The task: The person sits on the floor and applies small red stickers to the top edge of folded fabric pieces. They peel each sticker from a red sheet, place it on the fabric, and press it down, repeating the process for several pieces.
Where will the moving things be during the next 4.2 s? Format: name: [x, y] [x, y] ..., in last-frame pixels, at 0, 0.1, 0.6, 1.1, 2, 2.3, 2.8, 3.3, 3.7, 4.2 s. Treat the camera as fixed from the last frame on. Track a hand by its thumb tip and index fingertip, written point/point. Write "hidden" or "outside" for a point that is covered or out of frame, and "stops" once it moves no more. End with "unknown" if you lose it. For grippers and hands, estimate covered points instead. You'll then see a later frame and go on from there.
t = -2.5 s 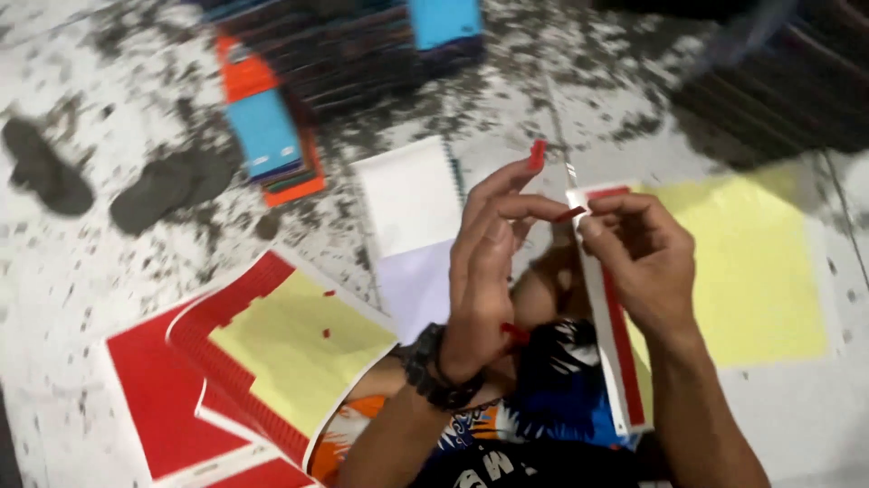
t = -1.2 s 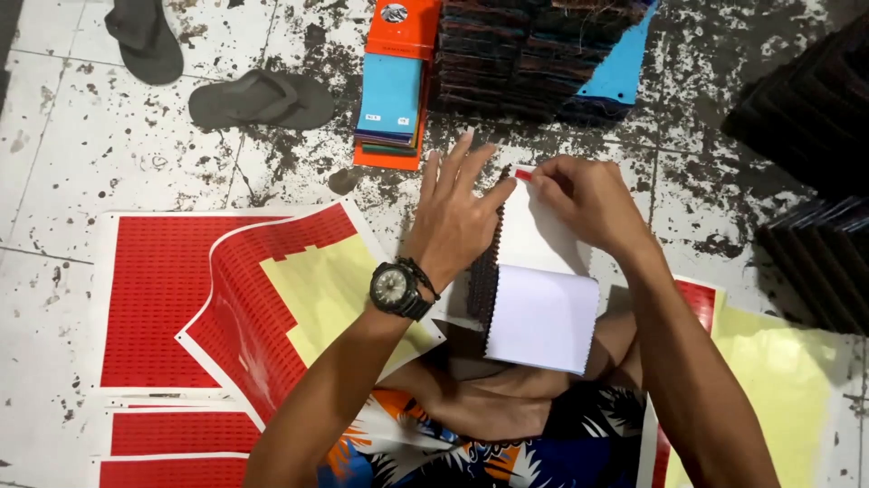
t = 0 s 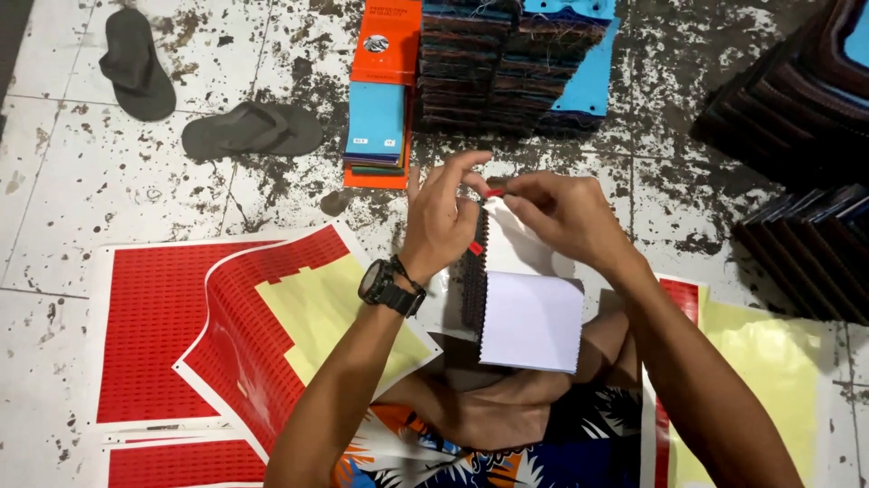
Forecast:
small red sticker: hidden hidden hidden hidden [494, 198] [505, 189] [507, 187] [508, 185] hidden hidden
small red sticker: [475, 248] [477, 250] hidden hidden [480, 237] [482, 242] [480, 244] [479, 245] [475, 226] [478, 228]
left hand: [461, 201]/[487, 155] [464, 202]/[491, 157] [458, 194]/[488, 190] [479, 195]/[497, 194] [462, 193]/[498, 158] [465, 190]/[496, 171] [479, 195]/[501, 192] [464, 190]/[497, 176] [463, 188]/[483, 151] [475, 191]/[491, 152]
right hand: [508, 210]/[507, 197] [508, 208]/[505, 200] [519, 196]/[513, 197] [515, 200]/[512, 192] [507, 203]/[504, 197] [513, 196]/[511, 194] [516, 198]/[513, 189] [527, 188]/[528, 190] [507, 220]/[506, 201] [508, 200]/[504, 193]

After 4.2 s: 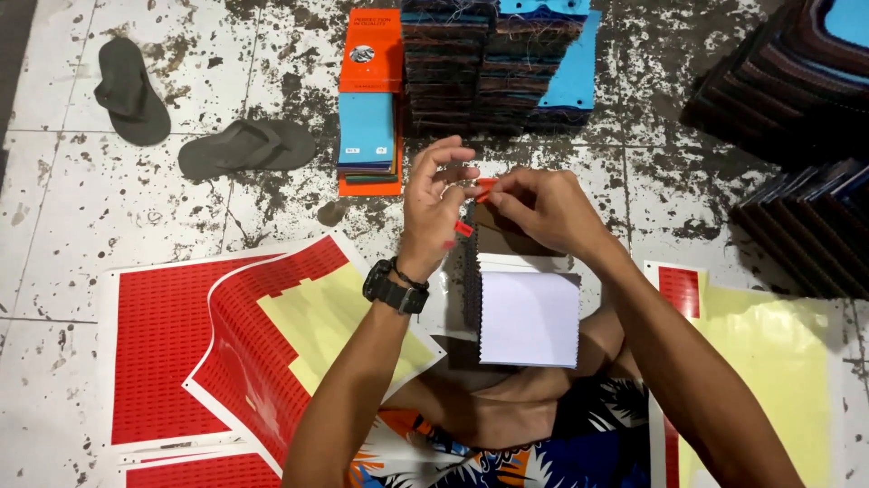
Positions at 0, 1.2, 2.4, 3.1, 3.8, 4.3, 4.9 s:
small red sticker: [464, 229] [472, 237] [488, 211] [497, 190] [501, 186] hidden hidden
left hand: [459, 193]/[472, 153] [453, 185]/[478, 173] [460, 156]/[471, 146] [462, 192]/[478, 193] [463, 195]/[489, 191] [448, 186]/[465, 176] [479, 135]/[501, 120]
right hand: [493, 200]/[489, 193] [507, 194]/[514, 194] [502, 218]/[497, 216] [511, 199]/[506, 196] [511, 193]/[507, 175] [509, 197]/[513, 192] [499, 220]/[496, 216]

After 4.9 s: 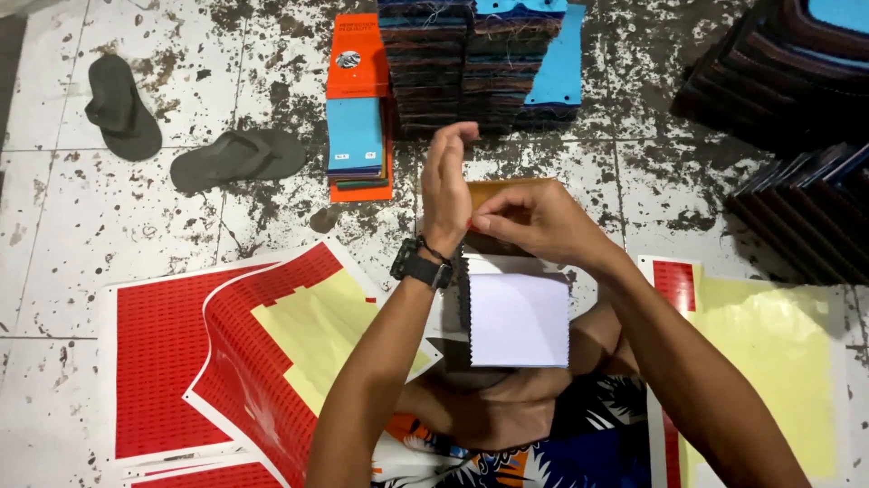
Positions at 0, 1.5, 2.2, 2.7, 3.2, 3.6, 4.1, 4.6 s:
fabric swatch book: [517, 274] [522, 272] [518, 268] [518, 269] [518, 265] [517, 271] [487, 268] [487, 268]
mostly used yellow sheet with red stickers: [743, 377] [743, 377] [743, 377] [743, 377] [743, 377] [743, 377] [743, 377] [773, 372]
left hand: [453, 140]/[476, 124] [447, 197]/[472, 194] [443, 210]/[473, 198] [444, 219]/[467, 200] [467, 214]/[476, 202] [471, 212]/[481, 201] [686, 364]/[722, 365] [699, 379]/[723, 350]
right hand: [476, 225]/[473, 220] [495, 195]/[498, 187] [512, 269]/[491, 210] [506, 209]/[487, 180] [530, 338]/[506, 328] [512, 366]/[508, 345] [714, 342]/[718, 329] [698, 362]/[716, 361]

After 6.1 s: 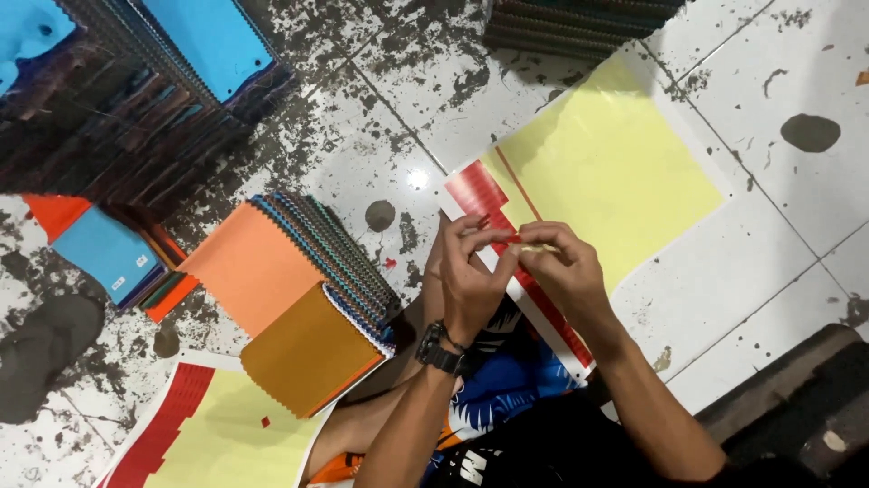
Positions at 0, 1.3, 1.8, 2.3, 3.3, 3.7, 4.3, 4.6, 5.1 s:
small red sticker: hidden hidden hidden hidden hidden hidden [400, 231] [205, 343] [165, 346]
small red sticker: hidden hidden hidden hidden hidden hidden [358, 208] [121, 309] [70, 354]
left hand: [514, 249]/[484, 219] [488, 244]/[464, 205] [489, 248]/[458, 210] [479, 236]/[445, 209] [450, 221]/[399, 192] [480, 237]/[430, 194] [336, 284]/[341, 235] [137, 386]/[229, 325] [85, 389]/[153, 351]
right hand: [518, 252]/[517, 239] [495, 235]/[507, 228] [492, 243]/[497, 235] [488, 230]/[500, 222] [483, 230]/[504, 211] [487, 221]/[497, 217] [442, 299]/[453, 253] [322, 255]/[314, 229] [197, 327]/[193, 325]

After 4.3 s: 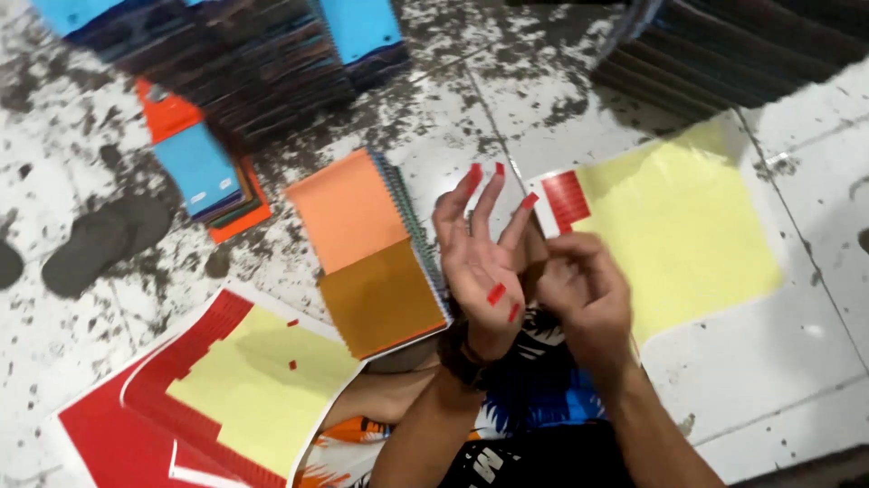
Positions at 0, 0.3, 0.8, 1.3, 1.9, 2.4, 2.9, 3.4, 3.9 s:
small red sticker: [530, 201] [370, 235] [277, 247] [288, 202] [301, 189] hidden hidden hidden hidden
small red sticker: [498, 169] [315, 183] [204, 226] hidden hidden [245, 203] [262, 199] [284, 201] [299, 192]
left hand: [458, 231]/[469, 192] [312, 251]/[381, 231] [212, 259]/[264, 248] [268, 241]/[276, 222] [284, 228]/[291, 205] [249, 237]/[228, 191] [258, 236]/[245, 187] [267, 233]/[249, 186] [272, 217]/[284, 202]
right hand: [529, 282]/[548, 243] [442, 206]/[442, 181] [306, 240]/[301, 238] [302, 207]/[304, 201] [315, 188]/[307, 176] [308, 209]/[306, 205] [297, 211]/[297, 206] [304, 204]/[306, 201] [305, 188]/[319, 203]

